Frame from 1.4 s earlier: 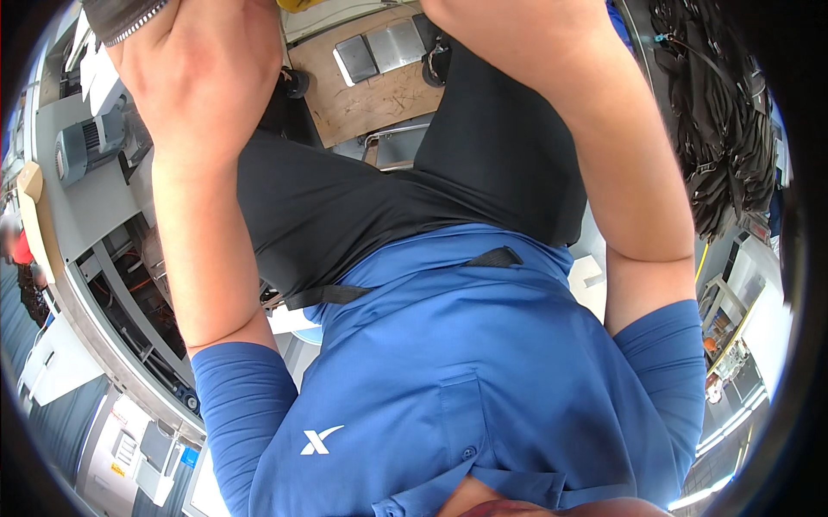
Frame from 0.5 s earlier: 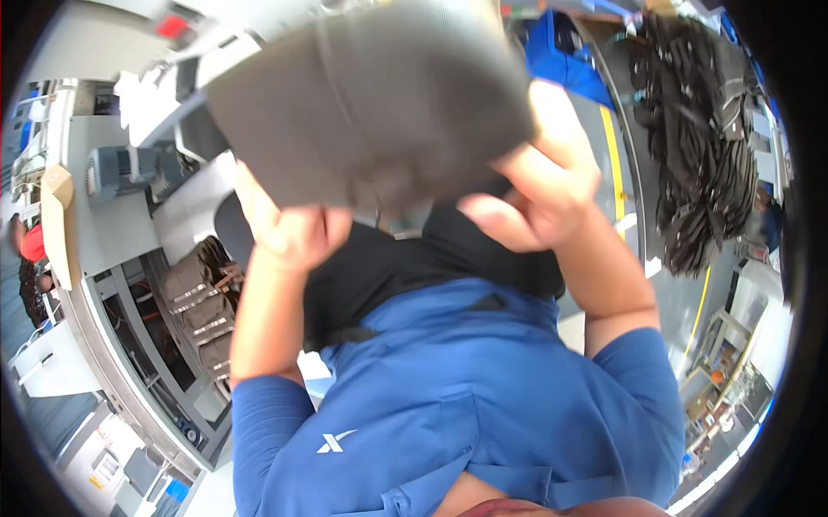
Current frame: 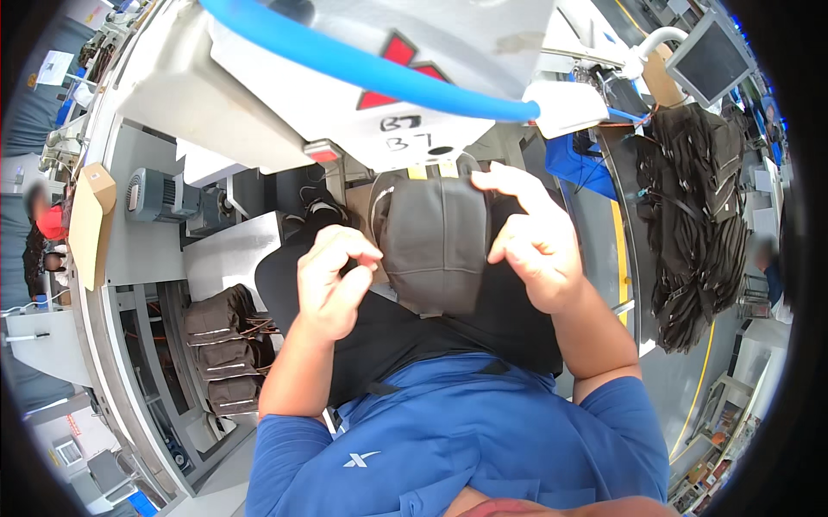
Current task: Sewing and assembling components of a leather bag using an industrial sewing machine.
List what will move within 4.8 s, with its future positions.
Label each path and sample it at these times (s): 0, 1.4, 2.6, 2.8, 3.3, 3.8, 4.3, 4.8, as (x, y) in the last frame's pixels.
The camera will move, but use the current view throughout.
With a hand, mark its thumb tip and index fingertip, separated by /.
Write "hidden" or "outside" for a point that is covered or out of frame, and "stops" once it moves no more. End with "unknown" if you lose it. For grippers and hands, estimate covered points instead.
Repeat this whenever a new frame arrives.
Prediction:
dark brown zippered bag with plaid lining: (433, 239) (436, 236) (445, 228) (451, 227) (446, 227) (450, 228) (432, 234) (433, 233)
left hand: (365, 269)/(372, 245) (412, 258)/(391, 281) (425, 180)/(418, 155) (425, 169)/(421, 148) (402, 164)/(403, 151) (426, 163)/(420, 149) (429, 165)/(417, 169) (420, 165)/(418, 146)
right hand: (499, 252)/(498, 246) (467, 170)/(466, 169) (461, 141)/(453, 115) (473, 151)/(466, 147) (469, 190)/(465, 184) (466, 193)/(453, 180) (459, 215)/(448, 191) (455, 222)/(448, 190)

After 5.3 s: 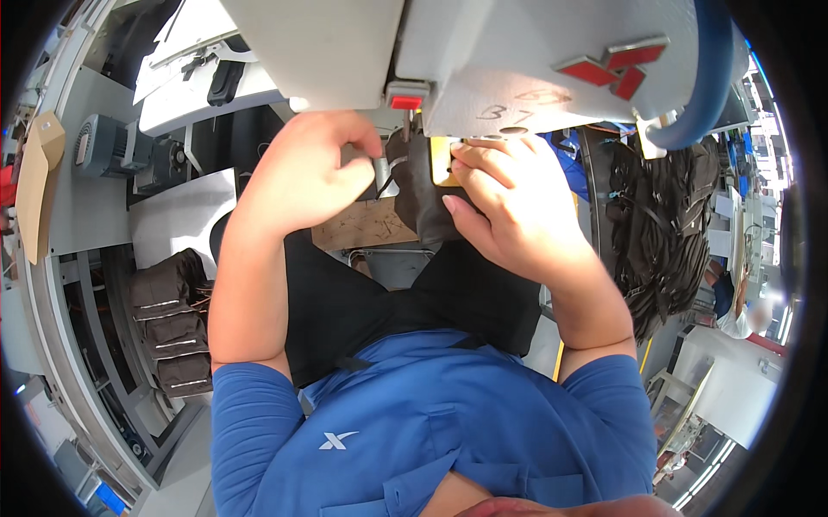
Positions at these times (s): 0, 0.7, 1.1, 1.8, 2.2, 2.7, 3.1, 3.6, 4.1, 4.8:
dark brown zippered bag with plaid lining: (424, 200) (417, 201) (416, 213) (416, 203) (418, 209) (418, 212) (416, 212) (418, 181) (413, 181) (402, 207)
left hand: (362, 157)/(366, 146) (409, 151)/(413, 127) (411, 174)/(430, 140) (415, 172)/(425, 147) (417, 174)/(424, 150) (422, 177)/(433, 147) (414, 175)/(428, 145) (397, 152)/(397, 123) (391, 158)/(400, 120) (398, 175)/(410, 142)
right hand: (460, 202)/(468, 179) (457, 202)/(461, 189) (441, 201)/(450, 182) (439, 210)/(444, 170) (442, 207)/(450, 176) (443, 211)/(453, 180) (441, 209)/(451, 177) (444, 215)/(451, 168) (436, 217)/(447, 169) (428, 231)/(439, 206)

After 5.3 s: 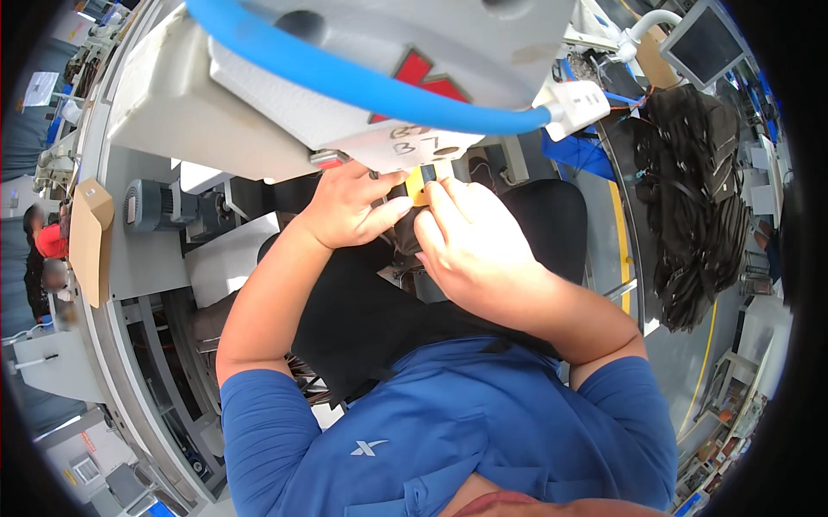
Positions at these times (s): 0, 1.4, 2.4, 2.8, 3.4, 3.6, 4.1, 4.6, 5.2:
dark brown zippered bag with plaid lining: (406, 229) (423, 202) (440, 221) (445, 251) (457, 315) (459, 314) (461, 314) (460, 312) (466, 321)
small metal thread snips: hidden hidden hidden hidden hidden hidden (493, 231) (458, 221) (530, 122)
left hand: (405, 205)/(408, 174) (406, 220)/(422, 157) (430, 258)/(427, 248) (434, 307)/(428, 309) (460, 372)/(442, 375) (460, 371)/(444, 374) (468, 371)/(450, 373) (467, 369)/(447, 377) (473, 378)/(456, 381)
right hand: (432, 247)/(430, 214) (444, 243)/(448, 190) (471, 216)/(494, 239) (483, 252)/(506, 267) (539, 78)/(550, 75) (545, 79)/(548, 64) (522, 217)/(491, 202) (495, 224)/(469, 212) (486, 220)/(463, 208)

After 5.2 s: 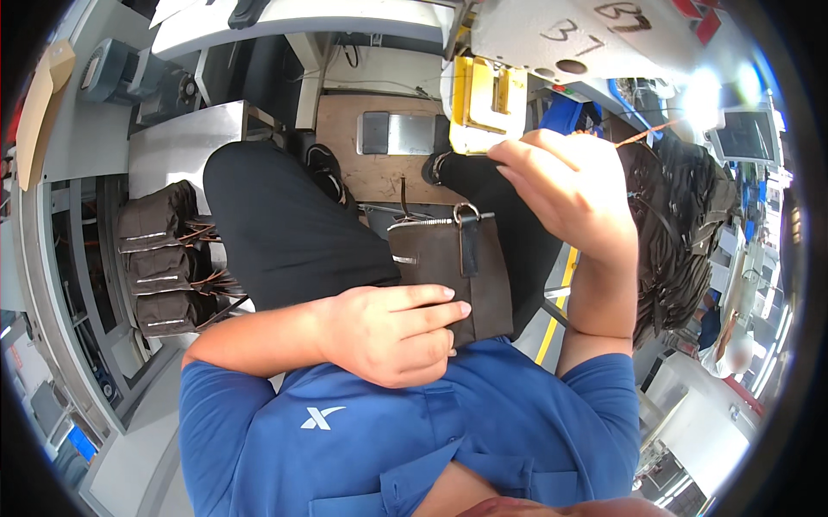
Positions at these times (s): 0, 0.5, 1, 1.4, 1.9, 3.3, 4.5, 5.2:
dark brown zippered bag with plaid lining: (453, 274) (460, 279) (461, 277) (491, 307) (467, 240) (469, 238) (388, 258) (454, 276)
small metal thread snips: (566, 100) (594, 81) hidden hidden hidden hidden hidden hidden
left hand: (447, 341)/(428, 342) (449, 350)/(432, 347) (445, 346)/(432, 340) (461, 280)/(450, 251) (432, 219)/(450, 198) (431, 225)/(440, 195) (349, 226)/(359, 211) (374, 265)/(408, 186)
right hand: (515, 171)/(501, 147) (582, 88)/(595, 77) (488, 216)/(477, 231) (485, 267)/(479, 256) (518, 233)/(537, 259) (514, 296)/(543, 300) (412, 353)/(421, 342) (487, 363)/(496, 353)

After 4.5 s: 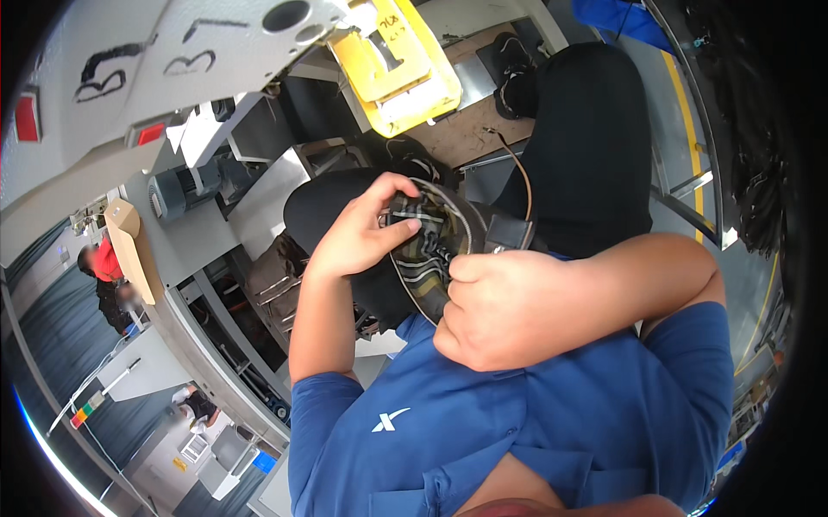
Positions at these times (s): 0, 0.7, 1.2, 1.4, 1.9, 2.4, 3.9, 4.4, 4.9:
dark brown zippered bag with plaid lining: (446, 239) (472, 256) (466, 233) (468, 227) (476, 211) (475, 200) (465, 203) (463, 199) (456, 203)
left hand: (409, 218)/(416, 198) (390, 270)/(406, 175) (426, 279)/(407, 185) (417, 271)/(396, 178) (434, 268)/(413, 189) (452, 266)/(419, 199) (448, 287)/(393, 239) (434, 273)/(377, 216) (428, 280)/(366, 219)
right hand: (483, 333)/(487, 322) (534, 348)/(536, 339) (454, 233)/(476, 259) (442, 214)/(449, 252) (465, 181)/(494, 221) (470, 229)/(506, 246) (464, 249)/(492, 246) (481, 279)/(507, 260) (488, 268)/(489, 251)

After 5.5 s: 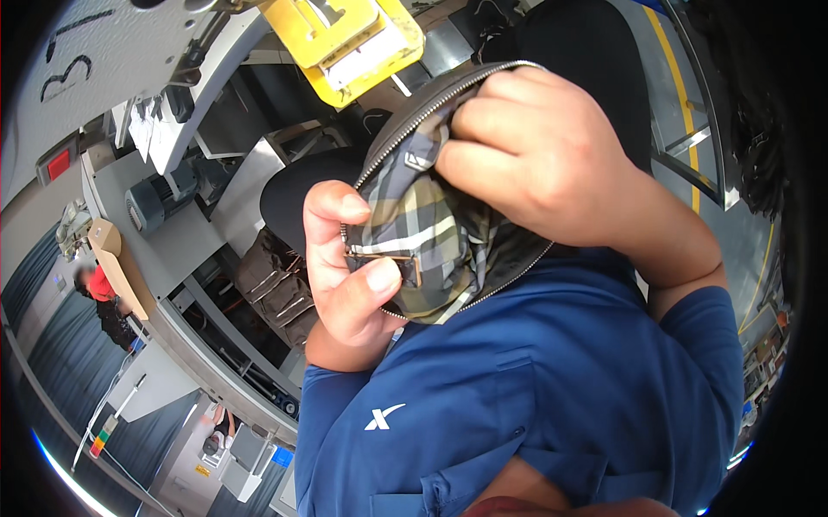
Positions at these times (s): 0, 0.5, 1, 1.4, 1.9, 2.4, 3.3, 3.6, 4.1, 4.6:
dark brown zippered bag with plaid lining: (440, 194) (421, 197) (412, 207) (412, 203) (416, 198) (385, 190) (350, 206) (354, 213) stops
left hand: (383, 287)/(339, 201) (312, 271)/(282, 195) (390, 326)/(303, 209) (381, 324)/(317, 218) (358, 320)/(302, 218) (329, 204)/(266, 164) (293, 246)/(251, 215) (308, 232)/(299, 207) (312, 235)/(287, 206) (306, 249)/(304, 229)
right hand: (482, 184)/(464, 159) (469, 252)/(430, 222) (484, 226)/(463, 208) (431, 240)/(461, 237) (474, 171)/(494, 158) (486, 155)/(478, 124) (406, 179)/(397, 134) (387, 180)/(365, 136) (397, 175)/(362, 139) (437, 170)/(410, 182)

